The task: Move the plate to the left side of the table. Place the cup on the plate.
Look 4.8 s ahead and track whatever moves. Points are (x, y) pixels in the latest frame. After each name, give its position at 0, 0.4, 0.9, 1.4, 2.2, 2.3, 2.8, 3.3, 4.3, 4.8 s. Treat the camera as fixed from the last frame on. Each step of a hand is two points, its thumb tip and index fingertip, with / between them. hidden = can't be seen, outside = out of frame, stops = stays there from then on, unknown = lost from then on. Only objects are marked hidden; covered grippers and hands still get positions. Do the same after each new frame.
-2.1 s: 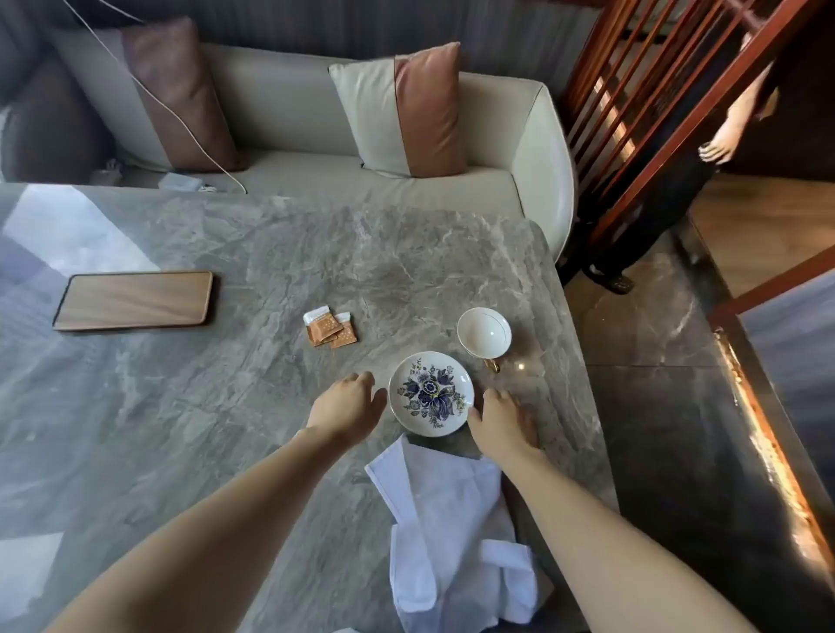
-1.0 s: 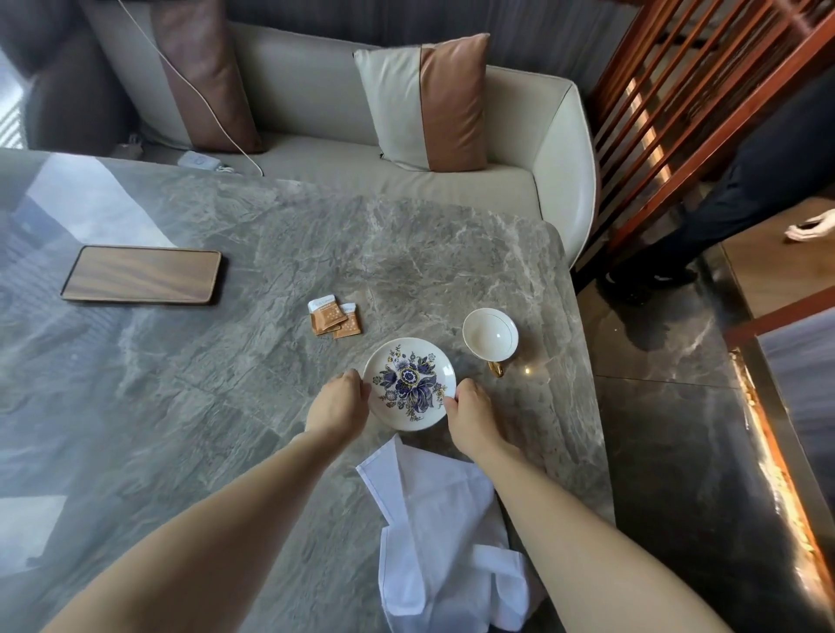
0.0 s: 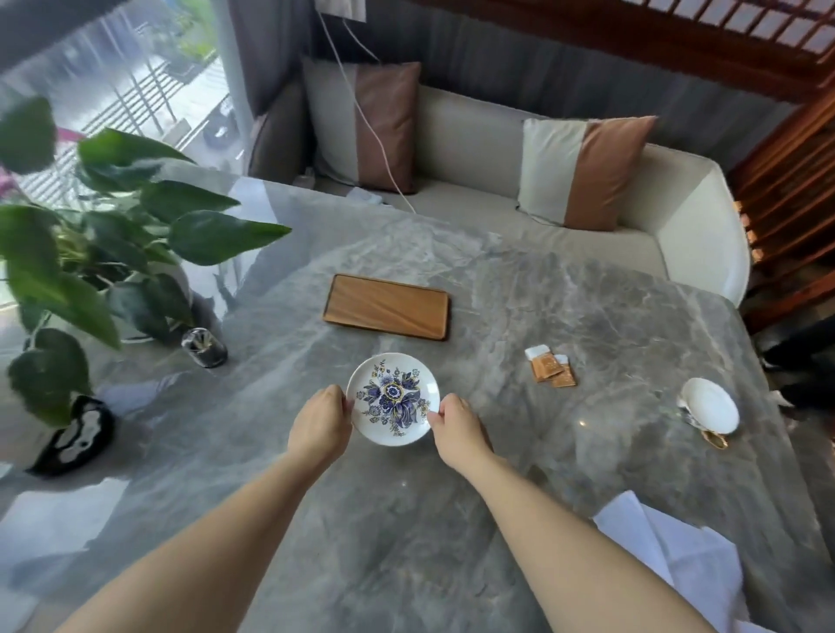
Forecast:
white plate with blue floral pattern: (393, 398) (322, 381) (295, 366) stops
white teacup with gold handle: (708, 407) (708, 407) (708, 407) (708, 407) (708, 407) (708, 407) (708, 407) (708, 407) (695, 406) (564, 383)
left hand: (346, 395)/(338, 412) (272, 383)/(267, 398) (246, 367)/(242, 381) (244, 363)/(239, 380) (381, 402)/(366, 410) (409, 408)/(393, 416) (548, 433)/(528, 435) (625, 451)/(598, 438) (614, 449)/(574, 412) (486, 445)/(447, 413)
right hand: (431, 411)/(440, 417) (357, 389)/(368, 393) (329, 371)/(340, 376) (325, 369)/(340, 374) (458, 403)/(468, 407) (485, 411)/(495, 414) (631, 447)/(639, 451) (728, 452)/(730, 467) (713, 424)/(702, 443) (590, 401)/(582, 424)

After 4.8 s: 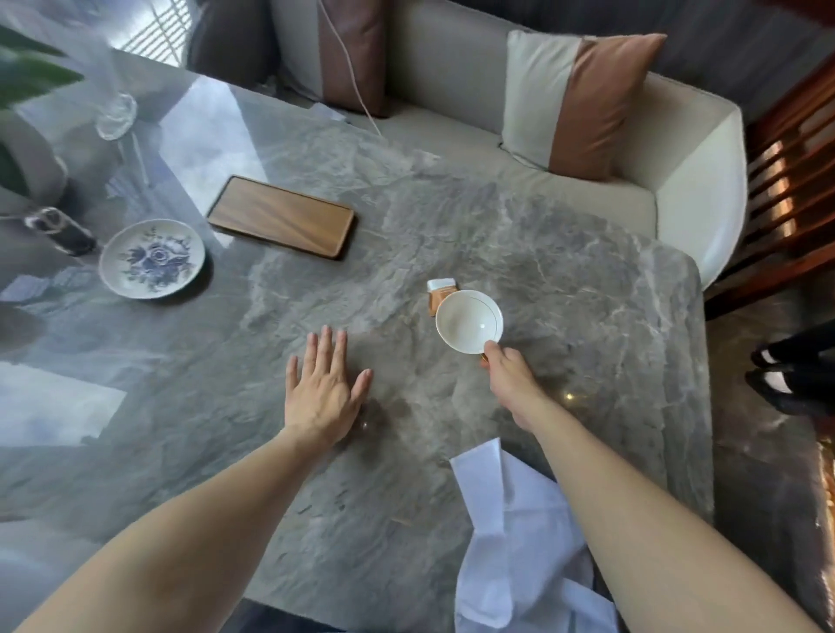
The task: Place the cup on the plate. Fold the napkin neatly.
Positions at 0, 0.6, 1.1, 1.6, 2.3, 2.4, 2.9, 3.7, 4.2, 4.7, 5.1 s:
white teacup with gold handle: (468, 321) (307, 275) (207, 238) (182, 244) stops
white cloth napkin: (522, 548) (522, 548) (522, 548) (522, 548) (522, 548) (522, 548) (522, 548) (527, 576) (536, 547) (489, 479) (504, 424)
left hand: (365, 370)/(337, 333) (204, 343)/(157, 327) (204, 341)/(156, 324) (210, 345)/(162, 329) (208, 344)/(159, 327) (206, 342)/(158, 324) (292, 367)/(266, 334) (524, 485)/(533, 435) (521, 445)/(517, 452) (461, 361)/(436, 380) (407, 276)/(378, 315)
right hand: (488, 343)/(482, 368) (330, 288)/(334, 314) (226, 244)/(241, 271) (211, 248)/(222, 271) (211, 245)/(230, 269) (230, 254)/(246, 275) (418, 390)/(424, 405) (560, 511)/(568, 524) (647, 526)/(642, 530) (702, 518)/(689, 526) (801, 461)/(792, 462)

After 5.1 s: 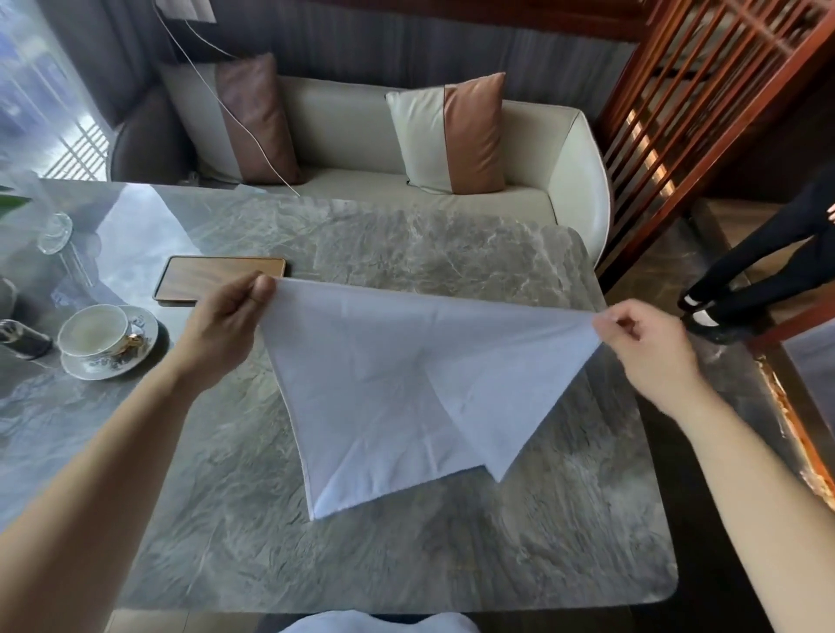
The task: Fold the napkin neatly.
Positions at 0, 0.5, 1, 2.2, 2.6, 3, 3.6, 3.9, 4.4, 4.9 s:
white cloth napkin: (411, 381) (439, 236) (401, 391) (386, 437) (387, 434) (386, 432) (388, 437) (386, 435) (385, 439) (361, 433)
left hand: (272, 275)/(263, 313) (202, 106)/(211, 139) (232, 398)/(240, 420) (279, 383)/(279, 399) (288, 383)/(271, 392) (394, 451)/(383, 419) (333, 462)/(299, 430) (368, 439)/(339, 402) (398, 419)/(378, 386) (398, 401)/(385, 385)
right hand: (598, 323)/(593, 326) (710, 156)/(686, 161) (578, 398)/(567, 407) (493, 377)/(498, 392) (490, 381)/(499, 383) (402, 455)/(408, 417) (460, 451)/(486, 416) (483, 452)/(513, 434) (484, 452)/(511, 467) (430, 450)/(428, 451)

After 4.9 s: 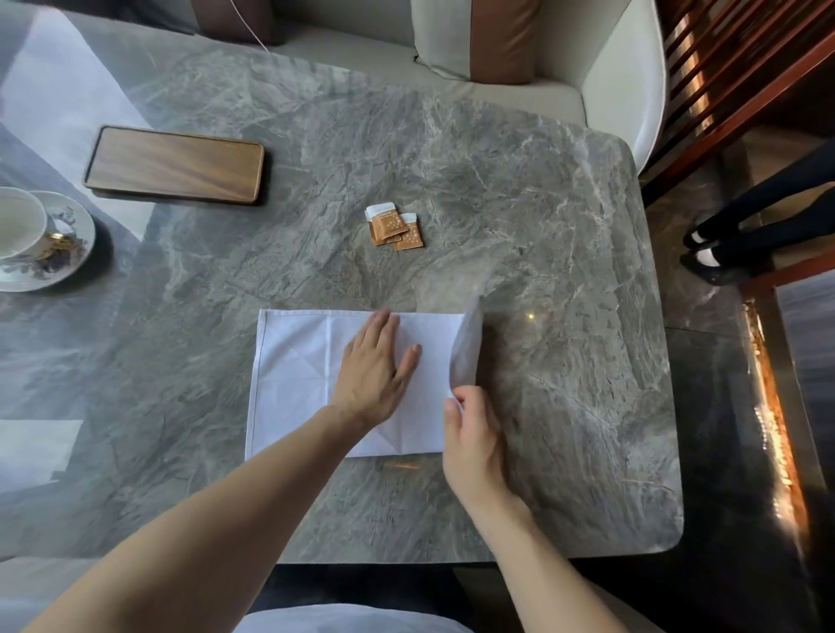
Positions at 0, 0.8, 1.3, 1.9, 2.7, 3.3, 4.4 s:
white cloth napkin: (372, 382) (321, 383) (318, 384) (330, 385) (327, 387) (318, 394) (326, 423)
left hand: (414, 344)/(394, 319) (272, 308)/(250, 328) (256, 322)/(242, 314) (313, 385)/(291, 339) (305, 339)/(283, 303) (271, 344)/(266, 342) (265, 458)/(271, 460)
right hand: (451, 403)/(448, 403) (255, 447)/(272, 449) (273, 443)/(284, 446) (350, 377)/(378, 332) (372, 328)/(387, 314) (385, 354)/(392, 349) (391, 460)/(395, 449)

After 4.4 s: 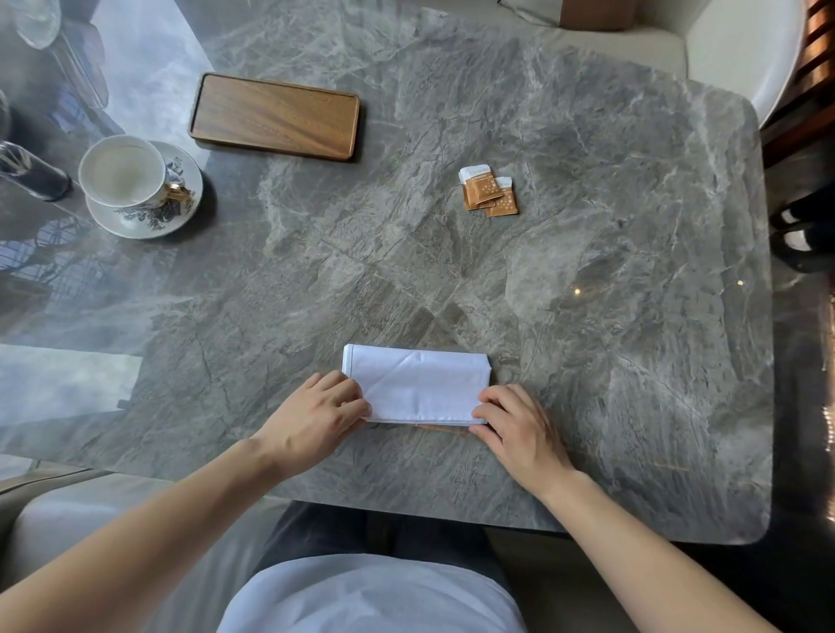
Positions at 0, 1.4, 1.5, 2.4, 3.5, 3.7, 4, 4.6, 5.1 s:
white cloth napkin: (416, 386) (425, 383) (429, 384) (416, 364) (365, 372) (364, 375) (370, 375) (383, 373) (374, 389)
left hand: (363, 414)/(365, 416) (410, 389)/(394, 338) (415, 388)/(403, 338) (416, 368)/(391, 325) (328, 390)/(313, 349) (358, 386)/(333, 341) (365, 386)/(345, 341) (364, 375)/(349, 332) (385, 338)/(360, 349)
right hand: (476, 427)/(481, 417) (446, 395)/(493, 340) (458, 387)/(493, 344) (464, 335)/(476, 343) (377, 386)/(368, 362) (381, 382)/(382, 339) (378, 384)/(388, 337) (403, 383)/(437, 344) (395, 395)/(413, 398)

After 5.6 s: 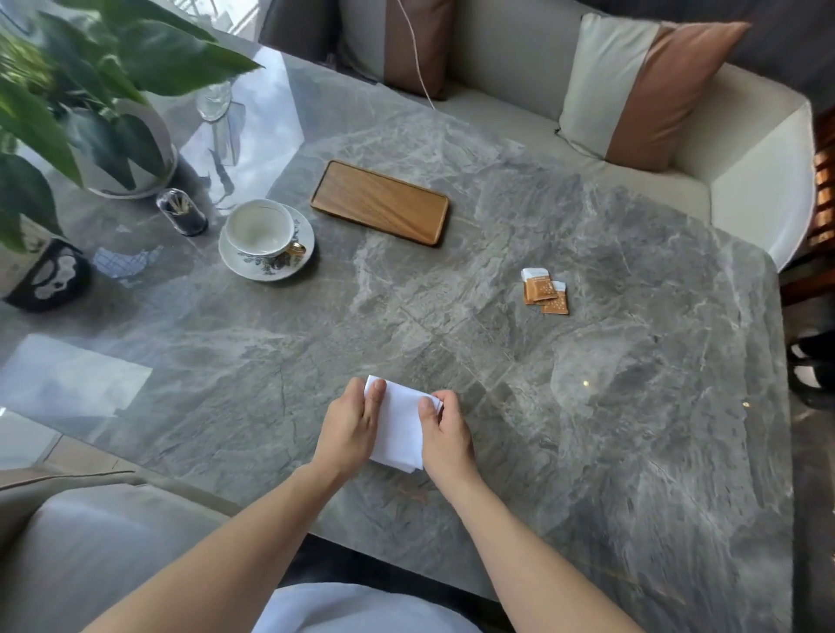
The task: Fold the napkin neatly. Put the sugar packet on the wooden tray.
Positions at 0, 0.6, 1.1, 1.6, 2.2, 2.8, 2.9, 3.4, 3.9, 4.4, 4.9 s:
white cloth napkin: (399, 423) (283, 352) (254, 317) (247, 314) stops
orange and white sugar packet: (539, 285) (539, 285) (539, 285) (539, 285) (539, 285) (539, 285) (539, 285) (539, 285) (540, 285) (538, 288) (511, 304)
left hand: (378, 380)/(364, 412) (252, 316)/(249, 346) (227, 281)/(221, 302) (224, 280)/(209, 295) (259, 287)/(240, 274) (428, 306)/(403, 271) (451, 306)/(425, 271) (523, 288)/(494, 289) (540, 284)/(515, 285) (537, 293)/(519, 278) (522, 299)/(516, 301)
right hand: (425, 401)/(427, 410) (312, 323)/(323, 338) (276, 294)/(290, 313) (267, 298)/(289, 309) (307, 304)/(334, 294) (477, 313)/(506, 293) (503, 314)/(531, 294) (574, 294)/(583, 306) (551, 293)/(567, 300) (544, 304)/(555, 301) (550, 300)/(553, 303)

